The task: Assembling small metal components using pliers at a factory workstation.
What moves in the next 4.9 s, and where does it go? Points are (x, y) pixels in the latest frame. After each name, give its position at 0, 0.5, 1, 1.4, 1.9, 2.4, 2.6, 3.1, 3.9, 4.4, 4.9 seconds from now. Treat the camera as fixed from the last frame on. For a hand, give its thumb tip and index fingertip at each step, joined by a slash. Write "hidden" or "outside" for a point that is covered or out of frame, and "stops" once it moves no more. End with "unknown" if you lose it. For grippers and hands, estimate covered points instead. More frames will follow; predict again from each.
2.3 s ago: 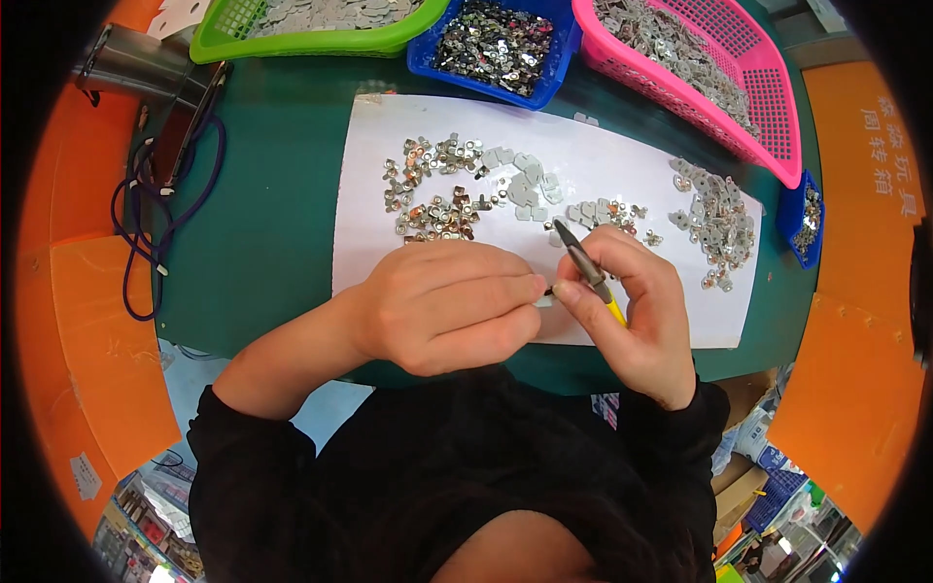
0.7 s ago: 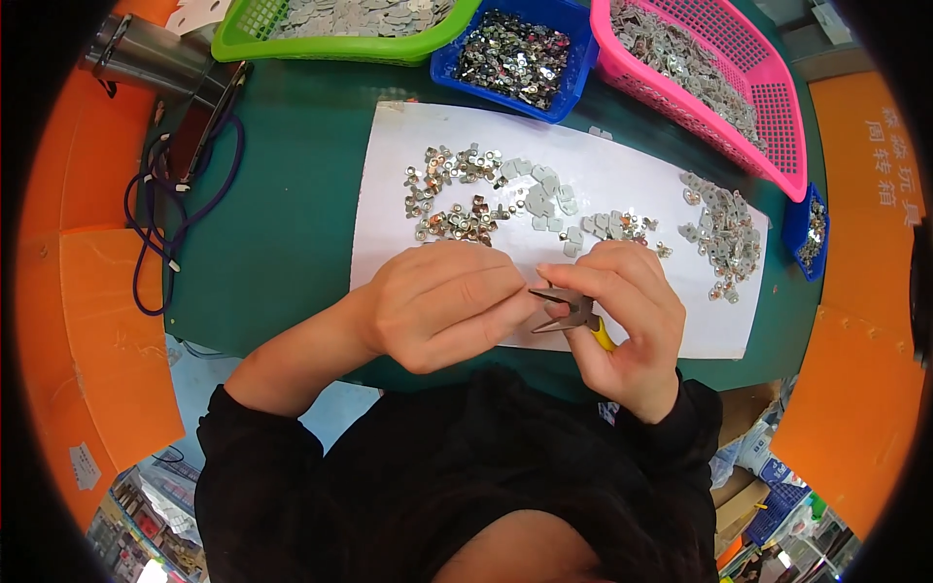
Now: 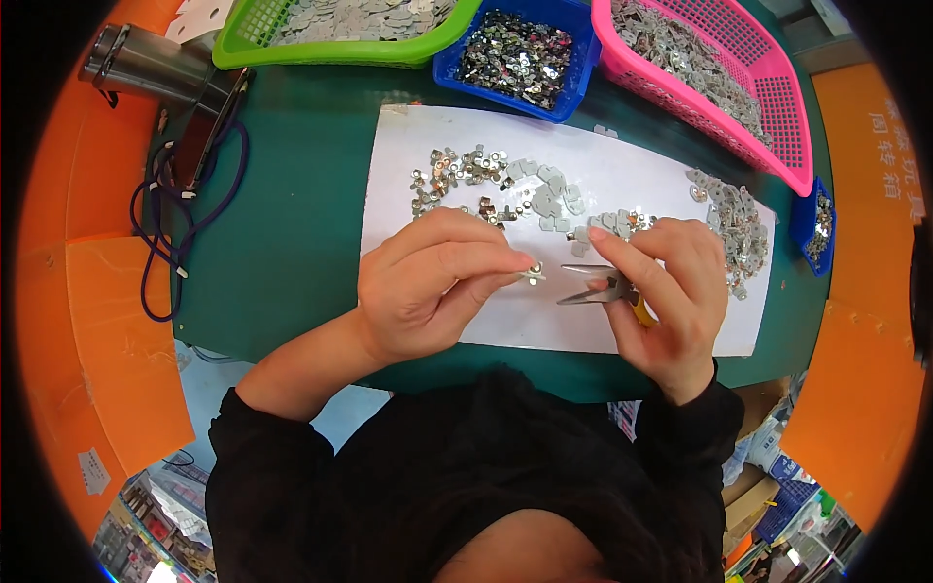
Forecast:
yellow-handled needle-nose pliers: (615, 286) (593, 290) (592, 284) (592, 283) (590, 284) (584, 288) (583, 288) (593, 295) (552, 307) (569, 283) (553, 289)
small flat gray plate: (523, 274) (522, 276) (521, 279) (520, 280) hidden hidden hidden (522, 241) (512, 275) (495, 249) (503, 256)
small shiny metal contact clip: (535, 274) (534, 275) (533, 276) (532, 277) (535, 285) (529, 281) (531, 285) (531, 247) (515, 281) (506, 264) (510, 265)
right hand: (620, 281)/(602, 235) (615, 294)/(590, 239) (603, 292)/(592, 234) (604, 287)/(590, 233) (614, 288)/(589, 236) (604, 292)/(588, 239) (601, 289)/(588, 237) (575, 319)/(569, 291) (562, 305)/(550, 349) (573, 301)/(570, 303) (557, 303)/(553, 301)

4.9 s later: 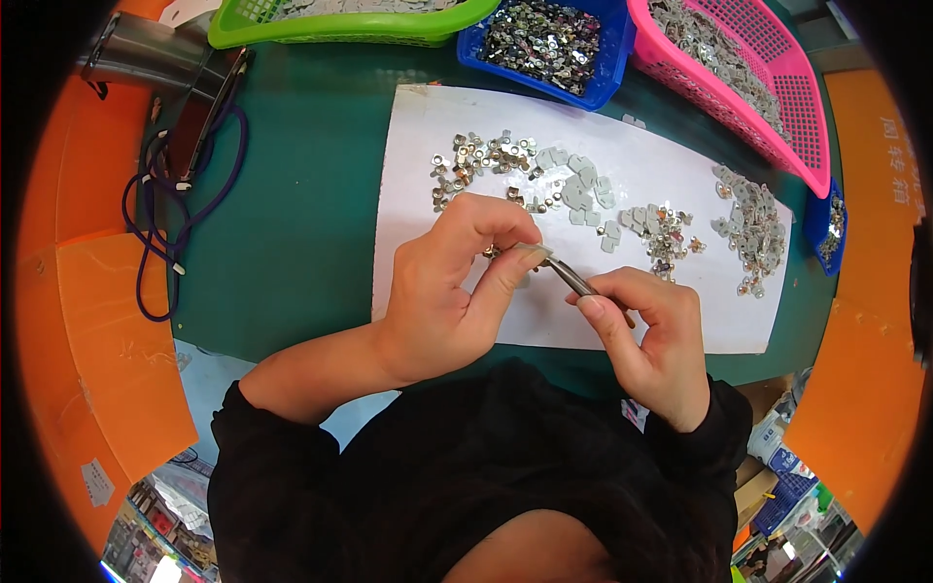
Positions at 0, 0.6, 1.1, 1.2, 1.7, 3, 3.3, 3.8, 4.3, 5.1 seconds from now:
yellow-handled needle-nose pliers: (583, 287) (583, 284) (580, 287) (580, 286) (620, 314) (649, 274) (631, 278) (643, 292) (624, 309) (614, 306)
small flat gray plate: (535, 252) (532, 250) (532, 254) (534, 252) (533, 252) (573, 261) (574, 256) (570, 252) (573, 265) (570, 258)
small shiny metal contact clip: (542, 262) (538, 263) (536, 267) (538, 266) hidden (614, 273) (615, 266) stops
left hand: (519, 257)/(514, 235) (521, 255)/(505, 242) (523, 260)/(505, 250) (533, 257)/(515, 242) (517, 251)/(519, 233) (569, 272)/(572, 252) (565, 259)/(573, 246) (559, 256)/(570, 240) (564, 271)/(574, 245) (563, 268)/(570, 240)
right hand: (588, 302)/(582, 299) (575, 306)/(591, 296) (572, 308)/(590, 299) (573, 305)/(593, 294) (604, 317)/(629, 294) (622, 284)/(631, 270) (626, 287)/(636, 264) (625, 306)/(639, 276) (612, 325)/(620, 293) (601, 323)/(607, 297)

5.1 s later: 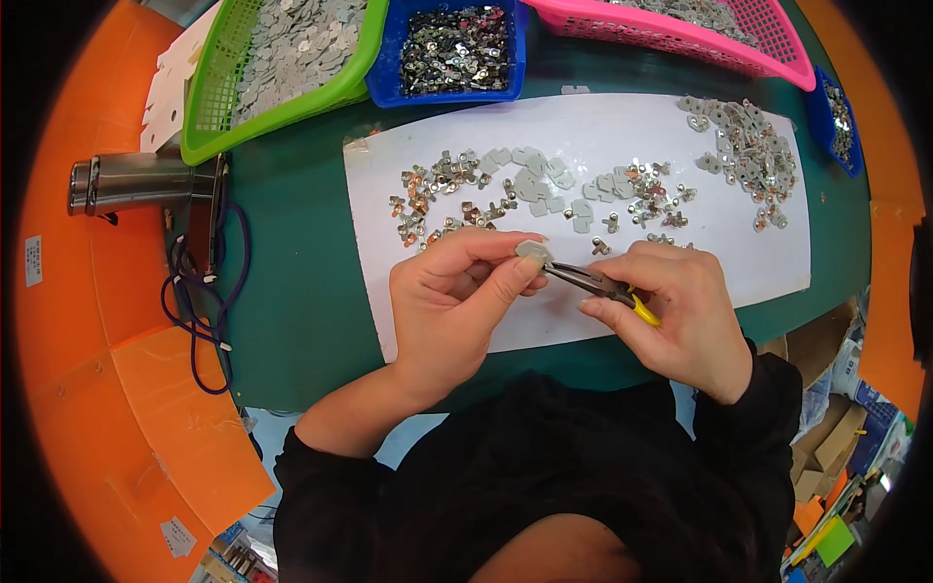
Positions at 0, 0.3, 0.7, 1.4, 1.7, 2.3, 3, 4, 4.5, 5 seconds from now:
yellow-handled needle-nose pliers: (606, 287) (601, 289) (597, 288) (590, 283) (590, 286) (585, 286) (582, 282) (585, 284) (647, 266) (639, 302)
small flat gray plate: (534, 254) (529, 254) (524, 251) (518, 242) (519, 245) (517, 246) (510, 243) (518, 250) (550, 305) (581, 333)
left hand: (528, 266)/(529, 236) (524, 267)/(525, 238) (522, 265)/(525, 239) (512, 253)/(512, 230) (512, 260)/(517, 237) (507, 261)/(511, 239) (505, 258)/(506, 238) (511, 266)/(515, 244) (521, 298)/(540, 295) (548, 326)/(566, 343)
right hand: (596, 309)/(598, 280) (592, 310)/(595, 287) (580, 310)/(597, 293) (576, 301)/(592, 286) (576, 303)/(590, 292) (576, 302)/(589, 295) (572, 300)/(588, 291) (577, 301)/(590, 291) (634, 283)/(643, 244) (596, 337)/(592, 311)

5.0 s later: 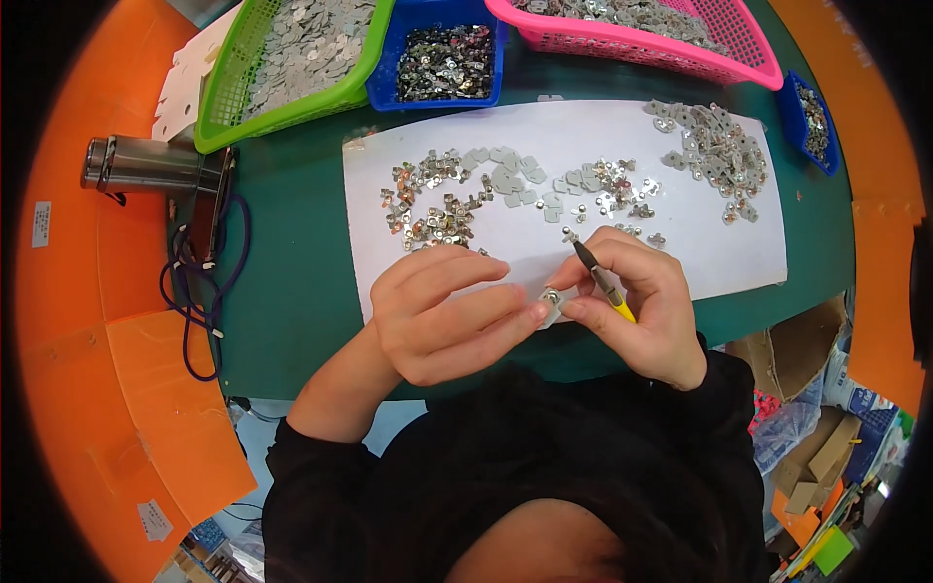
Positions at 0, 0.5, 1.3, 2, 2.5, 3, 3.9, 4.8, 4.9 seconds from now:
yellow-handled needle-nose pliers: (604, 278) (626, 304) (607, 312) (589, 265) (592, 278) stops
small flat gray plate: (550, 308) (554, 324) (551, 331) (535, 263) (526, 258) stops
left hand: (520, 303)/(534, 313) (505, 321)/(532, 331) (504, 321)/(532, 328) (520, 272)/(528, 268) (516, 263)/(517, 261) stops
right hand: (564, 312)/(559, 287) (576, 320)/(571, 298) (574, 323)/(566, 308) (564, 292)/(570, 270) (589, 298)/(589, 272) (577, 300)/(580, 273) (580, 289)/(572, 285) stops

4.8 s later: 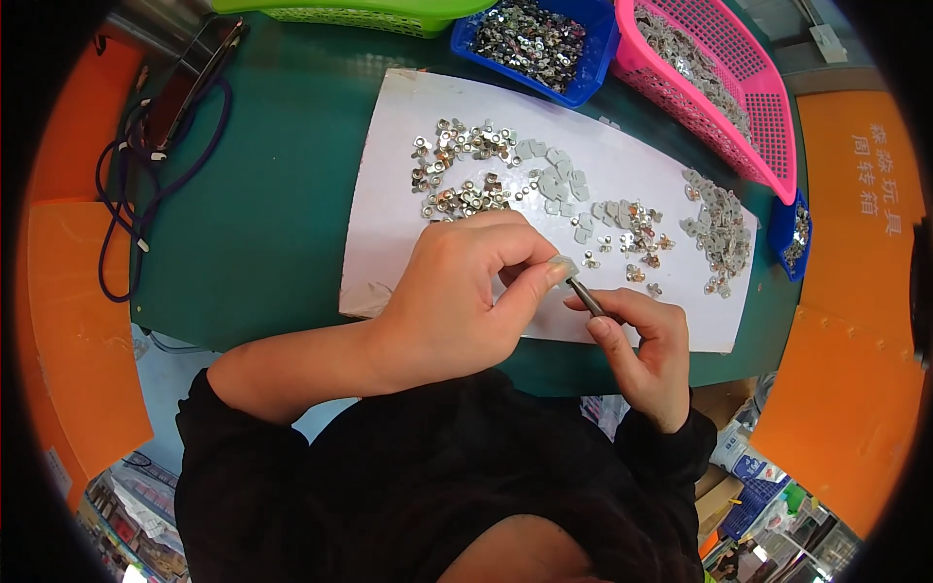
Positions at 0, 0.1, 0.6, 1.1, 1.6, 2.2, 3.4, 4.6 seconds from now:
yellow-handled needle-nose pliers: (593, 306) (594, 306) (594, 308) (592, 308) (591, 308) (590, 307) (645, 300) (676, 307)
small flat gray plate: (563, 268) (563, 269) (563, 272) (563, 272) (561, 270) (561, 270) (587, 288) (546, 255)
right hand: (590, 320)/(579, 304) (589, 319)/(576, 305) (588, 322)/(578, 305) (586, 321)/(572, 308) (582, 321)/(573, 306) (585, 318)/(573, 299) (589, 308)/(607, 281) (647, 301)/(664, 290)

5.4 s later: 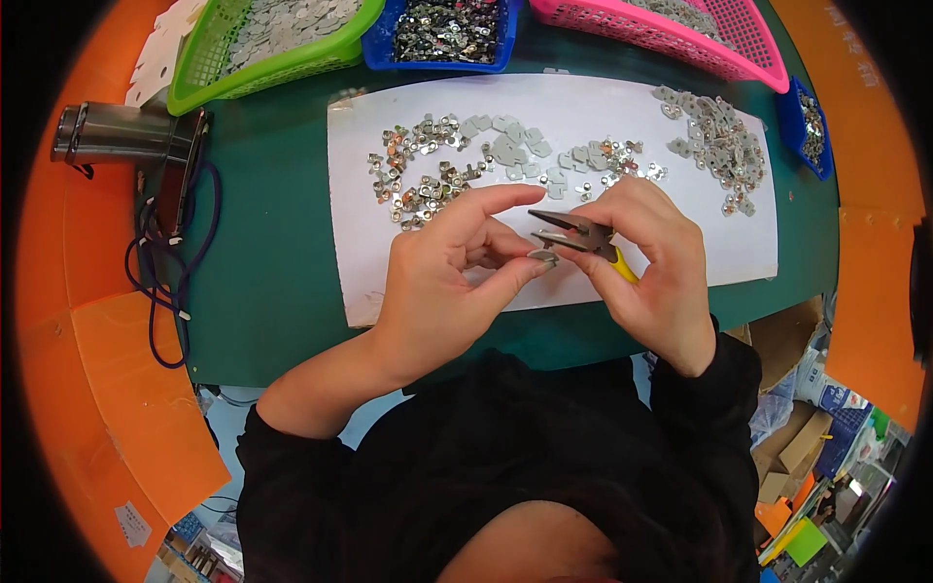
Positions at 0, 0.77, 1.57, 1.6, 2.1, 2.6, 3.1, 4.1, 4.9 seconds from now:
yellow-handled needle-nose pliers: (592, 236) (599, 247) (602, 302) (602, 306) (609, 296) (622, 259) (606, 258) (596, 275) (591, 295)
small flat gray plate: (542, 257) (544, 271) (552, 285) (550, 285) (549, 279) (547, 273) (542, 264) (541, 280) (539, 311)
small shiny metal contact clip: hidden (551, 263) (556, 275) (558, 268) (555, 268) (552, 269) (547, 263) (545, 277) (542, 308)
left hand: (531, 263)/(533, 195) (526, 266)/(544, 241) (523, 278)/(543, 257) (522, 279)/(543, 258) (518, 273)/(542, 249) (524, 271)/(544, 256) (513, 260)/(535, 243) (520, 267)/(526, 263) (526, 299)/(526, 298)
right hand: (578, 248)/(580, 222) (566, 269)/(566, 256) (574, 280)/(570, 271) (575, 279)/(570, 273) (560, 300)/(557, 274) (630, 266)/(604, 217) (634, 260)/(606, 208) (618, 283)/(589, 234) (619, 298)/(590, 251)

